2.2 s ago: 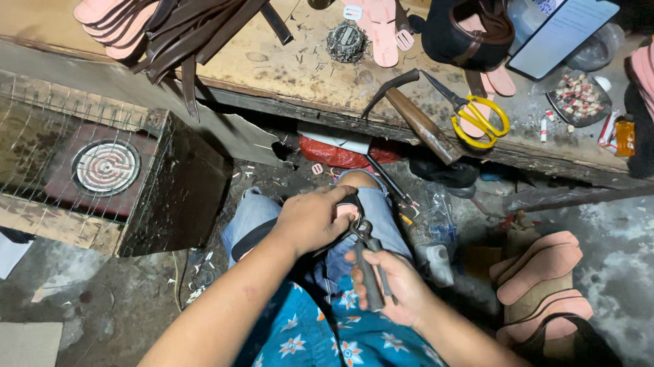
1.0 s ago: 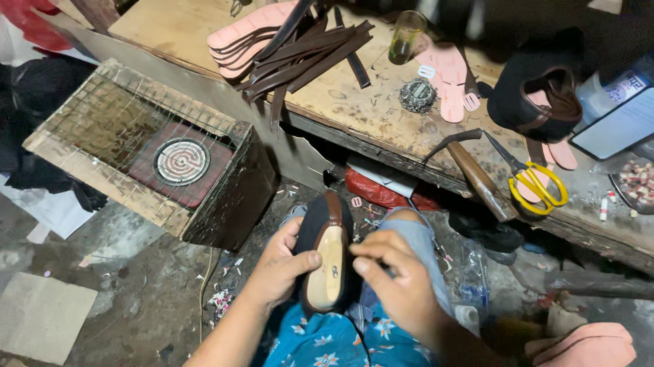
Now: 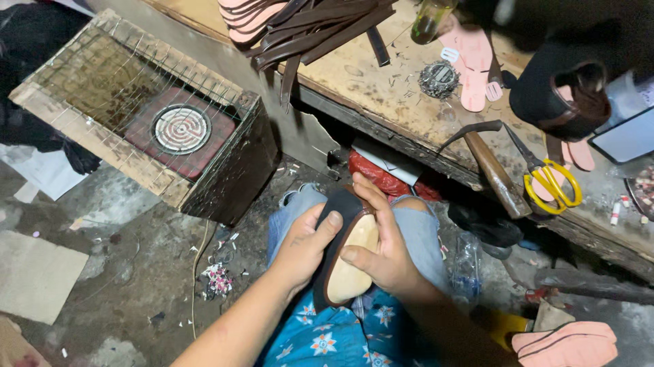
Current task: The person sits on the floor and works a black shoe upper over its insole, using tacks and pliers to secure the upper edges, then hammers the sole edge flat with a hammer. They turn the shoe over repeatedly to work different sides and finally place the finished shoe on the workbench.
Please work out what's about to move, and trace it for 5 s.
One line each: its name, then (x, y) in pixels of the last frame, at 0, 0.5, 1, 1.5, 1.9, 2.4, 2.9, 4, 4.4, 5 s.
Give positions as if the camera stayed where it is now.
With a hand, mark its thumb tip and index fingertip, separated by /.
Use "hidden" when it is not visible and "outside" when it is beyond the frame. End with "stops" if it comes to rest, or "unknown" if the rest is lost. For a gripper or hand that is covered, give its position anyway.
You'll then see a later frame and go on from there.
black shoe on a wooden last: (345, 250) (322, 244) (356, 224) (360, 222) (366, 226) (366, 227) (363, 229) (360, 225) stops
gray-handled metal pliers: hidden hidden hidden (421, 309) (431, 284) (412, 262) (405, 257) (401, 276) (380, 279) (361, 262)
left hand: (337, 215)/(350, 210) (294, 212)/(318, 207) (349, 216)/(358, 217) (382, 231)/(380, 202) (378, 245)/(389, 219) (376, 246)/(388, 220) (369, 247)/(383, 214) (377, 240)/(376, 207) (344, 246)/(340, 207) (340, 253)/(341, 212)
right hand: (347, 255)/(357, 189) (343, 212)/(332, 194) (393, 211)/(393, 216) (405, 333)/(422, 289) (418, 301)/(429, 275) (407, 280)/(415, 254) (404, 275)/(408, 276) (397, 288)/(400, 258) (372, 280)/(361, 273) (355, 276)/(360, 246)

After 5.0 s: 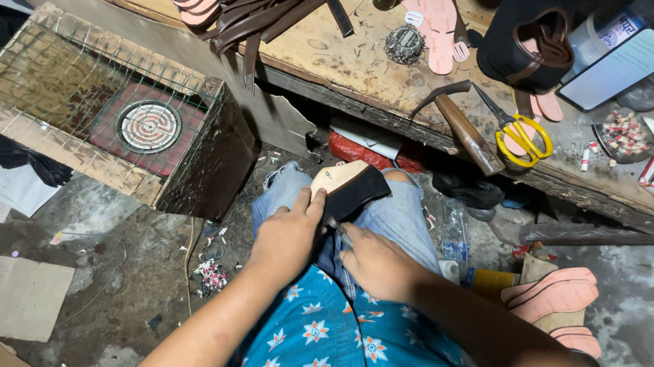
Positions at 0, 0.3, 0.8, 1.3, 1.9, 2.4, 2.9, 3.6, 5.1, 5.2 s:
black shoe on a wooden last: (337, 196) (333, 197) (339, 197) (341, 195) (344, 201) (346, 200) (335, 206) (330, 213) (361, 177) (355, 176)
gray-handled metal pliers: (342, 234) (332, 226) (341, 222) (344, 217) (398, 274) (404, 275) stops
wooden-handled cobbler's hammer: (462, 127) (462, 127) (462, 127) (462, 127) (462, 127) (458, 121) (439, 180) (383, 213) (467, 128) (467, 129)
left hand: (321, 230)/(318, 189) (320, 227)/(324, 193) (319, 213)/(325, 189) (327, 209)/(332, 187) (339, 202)/(336, 174) (360, 192)/(330, 185) (318, 235)/(303, 214) (318, 227)/(317, 219) (348, 159)/(336, 114) (327, 177)/(314, 144)
right hand: (340, 251)/(343, 222) (337, 243)/(337, 220) (346, 242)/(344, 219) (356, 234)/(356, 220) (401, 306)/(392, 259) (444, 164)/(466, 124) (433, 208)/(431, 191) (379, 235)/(385, 228) (452, 181)/(466, 163) (416, 235)/(422, 217)

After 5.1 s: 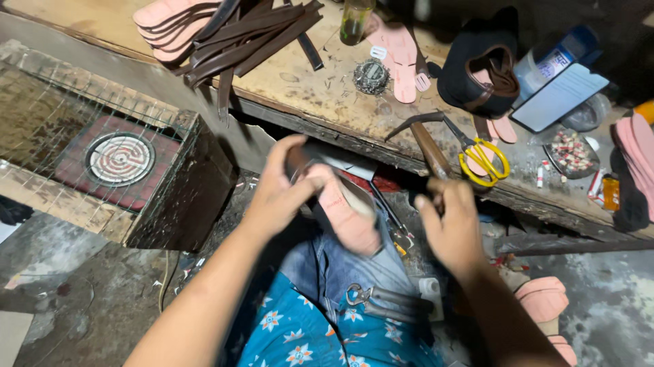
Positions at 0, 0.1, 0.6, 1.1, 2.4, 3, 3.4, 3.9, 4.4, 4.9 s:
black shoe on a wooden last: (335, 204) (329, 203) (316, 225) (315, 225) (323, 220) (324, 219) (324, 217) stops
gray-handled metal pliers: (386, 303) (386, 303) (352, 269) (312, 263) (324, 253) (335, 249) (338, 245) (344, 241) (351, 236) (359, 229)
left hand: (321, 187)/(308, 144) (302, 206)/(288, 173) (280, 253)/(290, 221) (278, 259)/(294, 230) (301, 246)/(302, 214) (315, 242)/(310, 205) (318, 238)/(311, 203) (321, 236)/(308, 203) (331, 230)/(312, 198) (337, 228)/(318, 197)
right hand: (422, 203)/(433, 185) (391, 257)/(397, 238) (350, 290)/(344, 268) (319, 285)/(324, 259) (349, 274)/(347, 262) (354, 270)/(353, 258) (358, 264)/(357, 248) (362, 255)/(363, 246) (371, 251)/(371, 241) (373, 247)/(371, 233)

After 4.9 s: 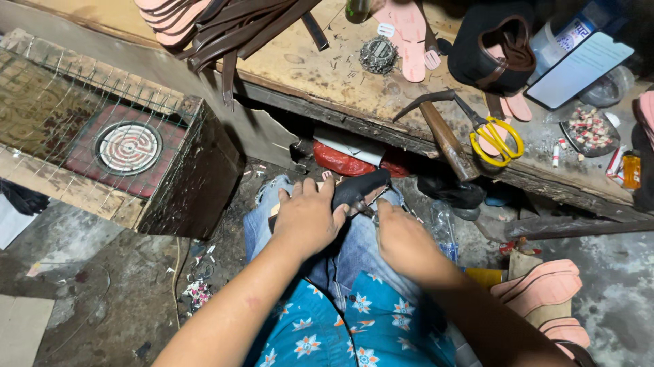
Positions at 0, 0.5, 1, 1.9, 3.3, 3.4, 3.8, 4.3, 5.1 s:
black shoe on a wooden last: (335, 197) (336, 196) (335, 198) (336, 198) (336, 200) (337, 200) (340, 215) (338, 214) (327, 213)
gray-handled metal pliers: (368, 212) (365, 240) (376, 216) (374, 219) (386, 242) (380, 272) (399, 287) stops
wooden-handled cobbler's hammer: (443, 134) (443, 134) (443, 134) (443, 134) (443, 134) (443, 134) (440, 131) (443, 216) (378, 218)
left hand: (345, 211)/(325, 180) (341, 210)/(335, 177) (349, 209)/(338, 179) (356, 206)/(339, 191) (364, 202)/(346, 184) (364, 208)/(346, 184) (349, 227)/(352, 191) (348, 222)/(354, 207) (298, 247)/(295, 208)
right hand: (382, 231)/(380, 217) (364, 240)/(355, 235) (373, 235)/(365, 216) (373, 235)/(373, 221) (396, 264)/(385, 234) (392, 294)/(382, 254) (435, 166)/(457, 136) (409, 229)/(415, 226) (380, 247)/(392, 241)

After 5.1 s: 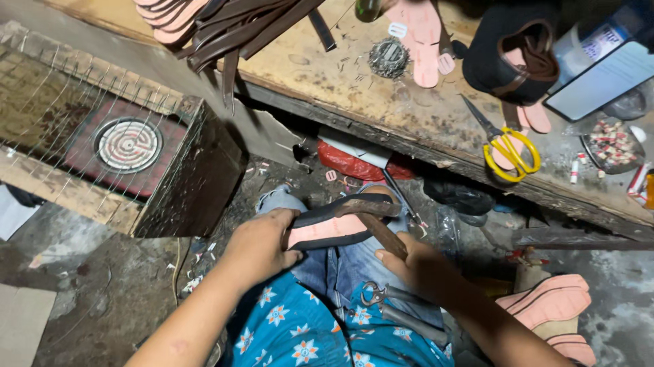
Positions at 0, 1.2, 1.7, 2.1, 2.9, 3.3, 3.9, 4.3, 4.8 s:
black shoe on a wooden last: (329, 224) (330, 213) (312, 206) (292, 213) (295, 235) (309, 254) (276, 252) (276, 253) (272, 255)
gray-handled metal pliers: (399, 308) (399, 308) (400, 296) (400, 288) hidden hidden hidden hidden hidden
wooden-handled cobbler's hammer: (381, 230) (449, 136) (454, 141) (454, 141) (454, 141) (454, 141) (454, 141) (452, 134) (371, 189)
left hand: (298, 259)/(295, 218) (297, 236)/(285, 202) (253, 204)/(291, 189) (249, 190)/(300, 182) (265, 223)/(310, 207) (296, 263)/(314, 224) (251, 210)/(284, 220) (230, 213)/(252, 238) (243, 180)/(265, 198)
right hand: (382, 260)/(395, 253) (442, 169)/(458, 144) (349, 274)/(348, 236) (407, 291)/(408, 271) (410, 286)/(404, 268) (342, 240)/(335, 205) (291, 274)/(297, 249) (443, 166)/(469, 135) (394, 211)/(391, 199)

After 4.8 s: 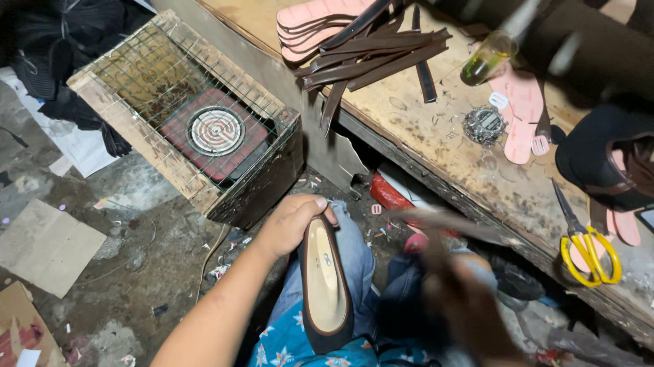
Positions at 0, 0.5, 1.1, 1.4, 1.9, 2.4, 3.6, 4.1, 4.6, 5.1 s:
black shoe on a wooden last: (325, 280) (318, 291) (290, 284) (287, 280) (293, 235) (290, 227) (257, 253) (244, 243) (260, 250) (263, 228)
gray-handled metal pliers: hidden hidden hidden hidden (351, 331) (300, 295) (274, 292) (239, 308) (270, 323) (283, 280)
wooden-handled cobbler's hammer: (439, 250) (446, 235) (512, 223) stops
left hand: (321, 203)/(333, 223) (308, 209)/(315, 226) (255, 229)/(276, 223) (247, 202)/(270, 217) (261, 166)/(280, 182) (279, 178)/(289, 194) (207, 219)/(226, 221) (196, 204)/(208, 215) (232, 213)/(241, 222) (242, 186)/(249, 199)
right hand: (453, 277)/(452, 264) (434, 265)/(449, 243) (455, 318)/(456, 296) (434, 365)/(432, 345) (363, 342)/(333, 313) (299, 271)/(266, 279) (268, 306)/(256, 295) (247, 297)/(216, 289) (279, 319)/(244, 312) (274, 274)/(265, 272)

